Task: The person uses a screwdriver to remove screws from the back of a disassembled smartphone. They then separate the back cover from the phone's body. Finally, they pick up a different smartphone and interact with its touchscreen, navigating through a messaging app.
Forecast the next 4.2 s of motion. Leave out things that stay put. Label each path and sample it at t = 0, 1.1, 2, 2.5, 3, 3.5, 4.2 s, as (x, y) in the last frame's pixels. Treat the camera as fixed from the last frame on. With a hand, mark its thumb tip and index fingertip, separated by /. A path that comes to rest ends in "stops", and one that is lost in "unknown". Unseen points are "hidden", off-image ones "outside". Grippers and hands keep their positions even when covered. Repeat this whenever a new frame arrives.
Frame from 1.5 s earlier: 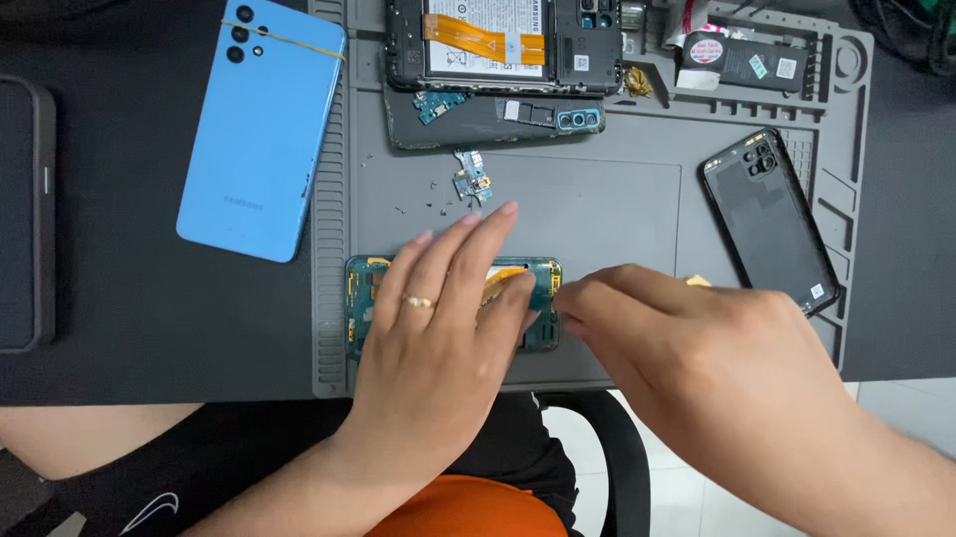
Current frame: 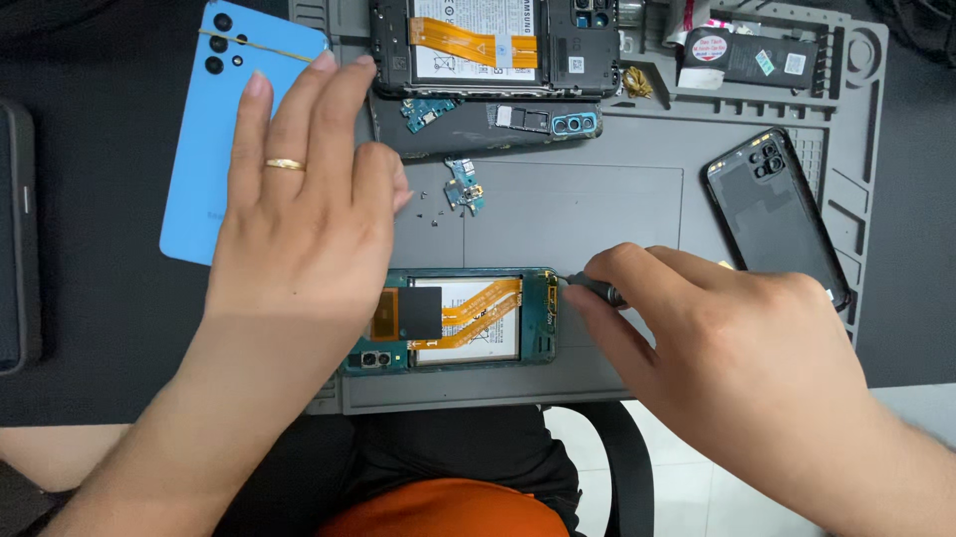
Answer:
gray precision screwdriver: (600, 289) (614, 288) (591, 283) (619, 298) (622, 367) (625, 368) (654, 303)
left hand: (396, 152)/(368, 188) (550, 359)/(548, 309) (551, 357)/(547, 311) (529, 248)/(522, 282) (573, 251)/(559, 249) (413, 164)/(390, 177) (443, 414)/(442, 384)
right hand: (584, 292)/(622, 297) (578, 272)/(663, 318) (590, 300)/(597, 270) (628, 304)/(624, 300) (619, 368)/(626, 364) (609, 373)/(622, 364) (642, 294)/(660, 293)

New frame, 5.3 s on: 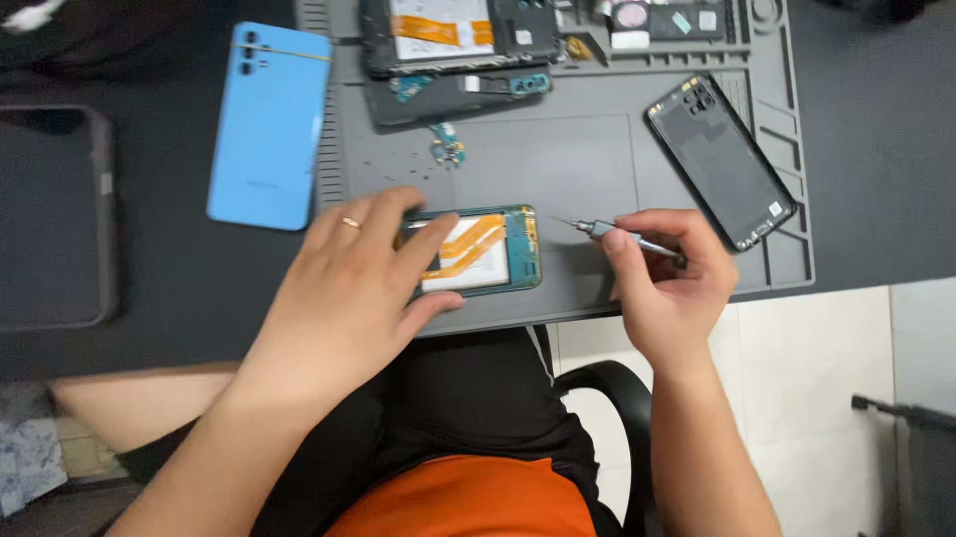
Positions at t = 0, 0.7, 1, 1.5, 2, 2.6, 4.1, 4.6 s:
gray precision screwdriver: (624, 237) (651, 216) (599, 193) (616, 185) stops
opened phone body with orange flex cables: (460, 251) (477, 266) (459, 297) (459, 256) (396, 211) (485, 319) (442, 258) (439, 248)
teal phone back frame: (460, 251) (477, 266) (459, 297) (459, 256) (407, 209) (485, 312) (442, 250) (438, 237)
left hand: (455, 300)/(445, 216) (479, 284)/(468, 234) (444, 292)/(453, 230) (293, 253)/(448, 268) (462, 248)/(423, 205) (416, 284)/(487, 281) (471, 251)/(493, 264) (444, 234)/(485, 245)
right hand: (617, 228)/(626, 228) (654, 218)/(662, 204) (617, 218)/(600, 185) (522, 300)/(517, 305) (433, 321)/(433, 313) (623, 359)/(594, 365) (567, 299)/(568, 313) (593, 272)/(582, 273)

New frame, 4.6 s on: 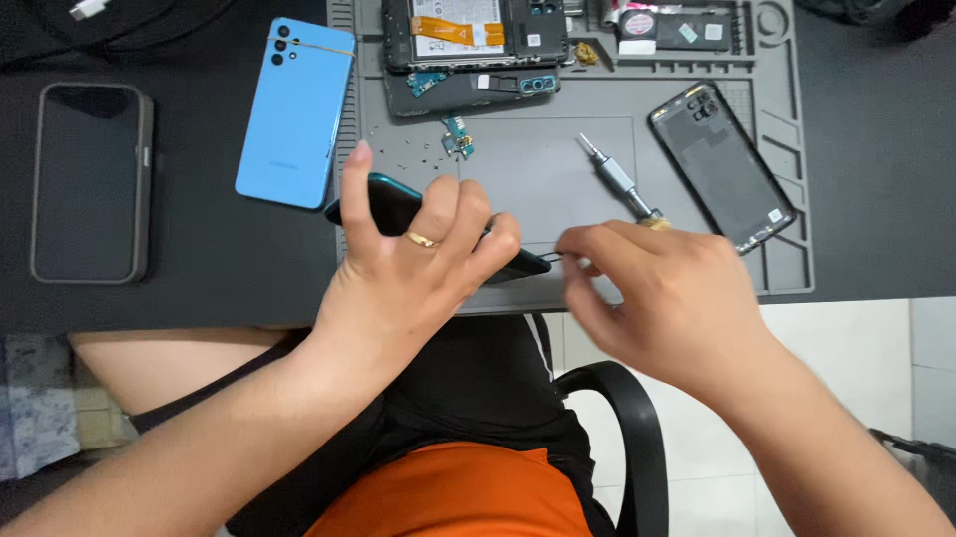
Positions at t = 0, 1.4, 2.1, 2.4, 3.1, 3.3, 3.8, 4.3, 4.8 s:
opened phone body with orange flex cables: (436, 227) (418, 258) (418, 244) (424, 210) (478, 259) (482, 262) (451, 247) (485, 263) (487, 262)
teal phone back frame: (436, 216) (417, 251) (418, 224) (427, 187) (478, 241) (481, 242) (465, 240) (485, 260) (494, 237)
teal SIM tray: (550, 257) (487, 152) stops
left hand: (440, 211)/(478, 223) (424, 226)/(447, 255) (467, 247)/(484, 244) (488, 209)/(484, 212) (442, 305)/(512, 233) (452, 295)/(526, 238) (421, 279)/(452, 184) (471, 315)/(529, 267) (560, 295)/(413, 157)
right hand: (581, 255)/(569, 255) (526, 287)/(525, 298) (531, 271)/(544, 293) (519, 267)/(501, 259) (524, 289)/(518, 290) (545, 271)/(538, 281) (508, 290)/(498, 288) (563, 283)/(546, 311) (571, 265)/(568, 260)

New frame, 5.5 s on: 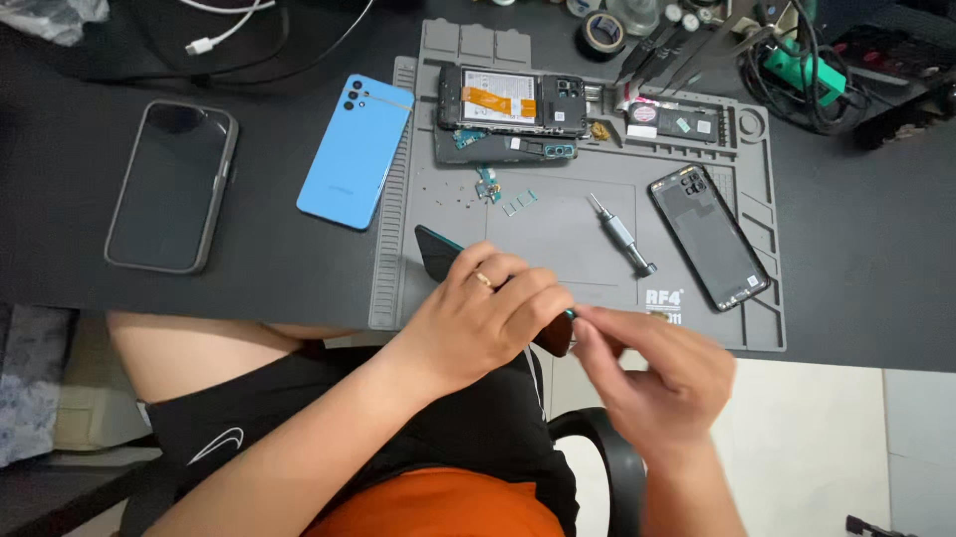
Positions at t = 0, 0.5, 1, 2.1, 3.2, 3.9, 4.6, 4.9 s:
opened phone body with orange flex cables: (493, 291) (493, 288) (485, 273) (533, 289) (469, 291) (485, 305) (498, 318) (495, 306)
teal phone back frame: (493, 276) (505, 288) (495, 272) (530, 284) (541, 312) (517, 332) (495, 350) (500, 355)
left hand: (538, 291)/(560, 296) (521, 292)/(517, 256) (509, 280)/(495, 237) (539, 321)/(537, 239) (456, 303)/(462, 217) (452, 300)/(439, 190) (451, 355)/(479, 287) (453, 339)/(466, 249)
right hand: (587, 316)/(585, 318) (555, 330)/(550, 327) (548, 307)/(544, 298) (607, 294)/(594, 283) (511, 285)/(503, 295) (397, 253)/(415, 291) (547, 354)/(553, 272) (539, 348)/(546, 266)

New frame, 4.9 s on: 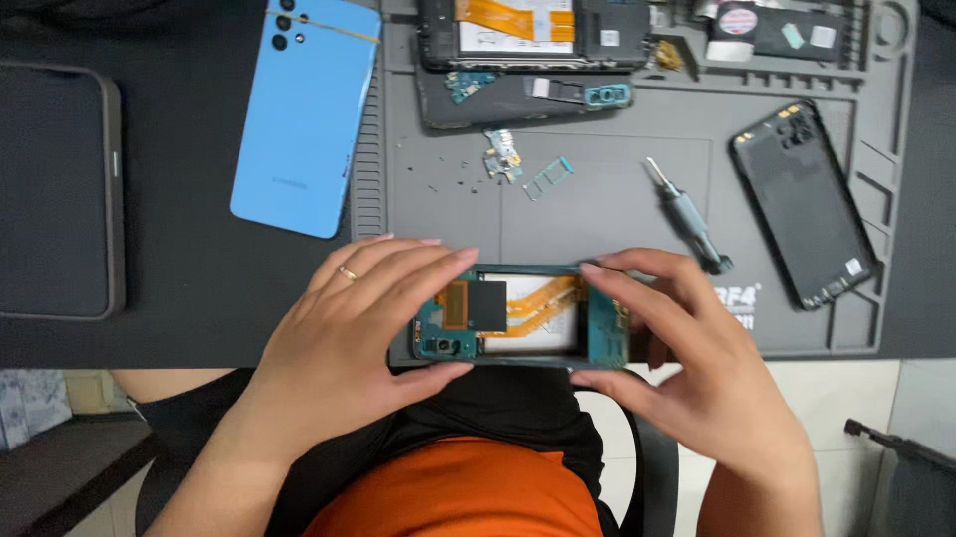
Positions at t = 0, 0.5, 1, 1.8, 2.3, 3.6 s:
teal phone back frame: (517, 316) (361, 261) (89, 215) (329, 194) (462, 264) (461, 233)
smartphone in a dark gray case: (54, 191) (54, 191) (54, 191) (54, 191) hidden (88, 188)
left hand: (466, 369)/(476, 254) (366, 369)/(333, 218) (32, 325)/(126, 155) (359, 389)/(281, 233) (440, 338)/(387, 261) (117, 283)/outside
right hand: (577, 380)/(587, 276) (710, 368)/(780, 250) (684, 315)/(678, 294) (668, 304)/(676, 278) (668, 327)/(618, 307) (644, 275)/(643, 260)

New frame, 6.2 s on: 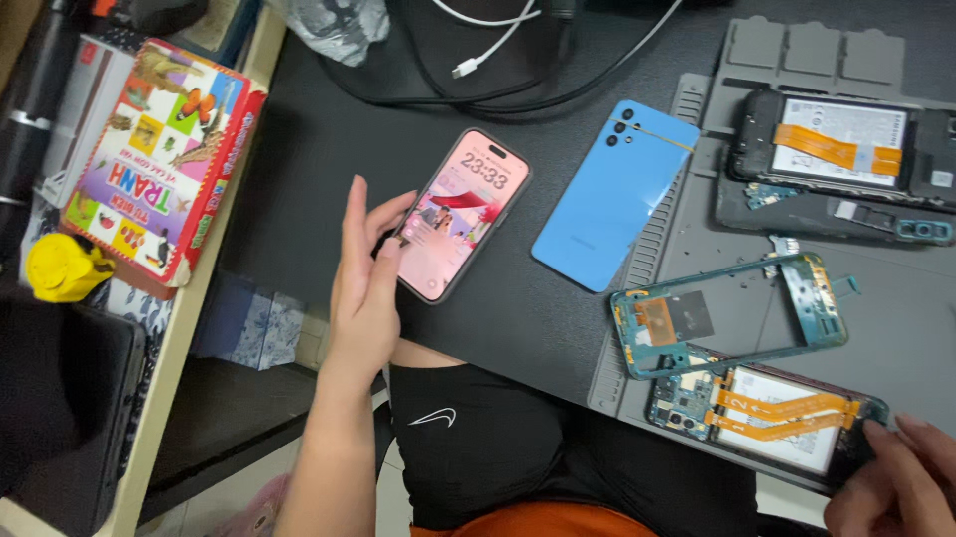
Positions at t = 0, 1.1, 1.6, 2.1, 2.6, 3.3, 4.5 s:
smartphone in a dark gray case: (462, 215) (448, 215) (457, 222) (466, 221) (601, 245) outside outside
left hand: (389, 244)/(356, 179) (420, 241)/(372, 173) (480, 283)/(391, 175) (474, 279)/(406, 170) (598, 323)/(530, 204) (954, 72)/outside outside
right hand: (882, 475)/(857, 430) (913, 455)/(863, 421) (905, 457)/(869, 433) (911, 465)/(889, 438) (887, 453)/(838, 387) outside (946, 220)/outside

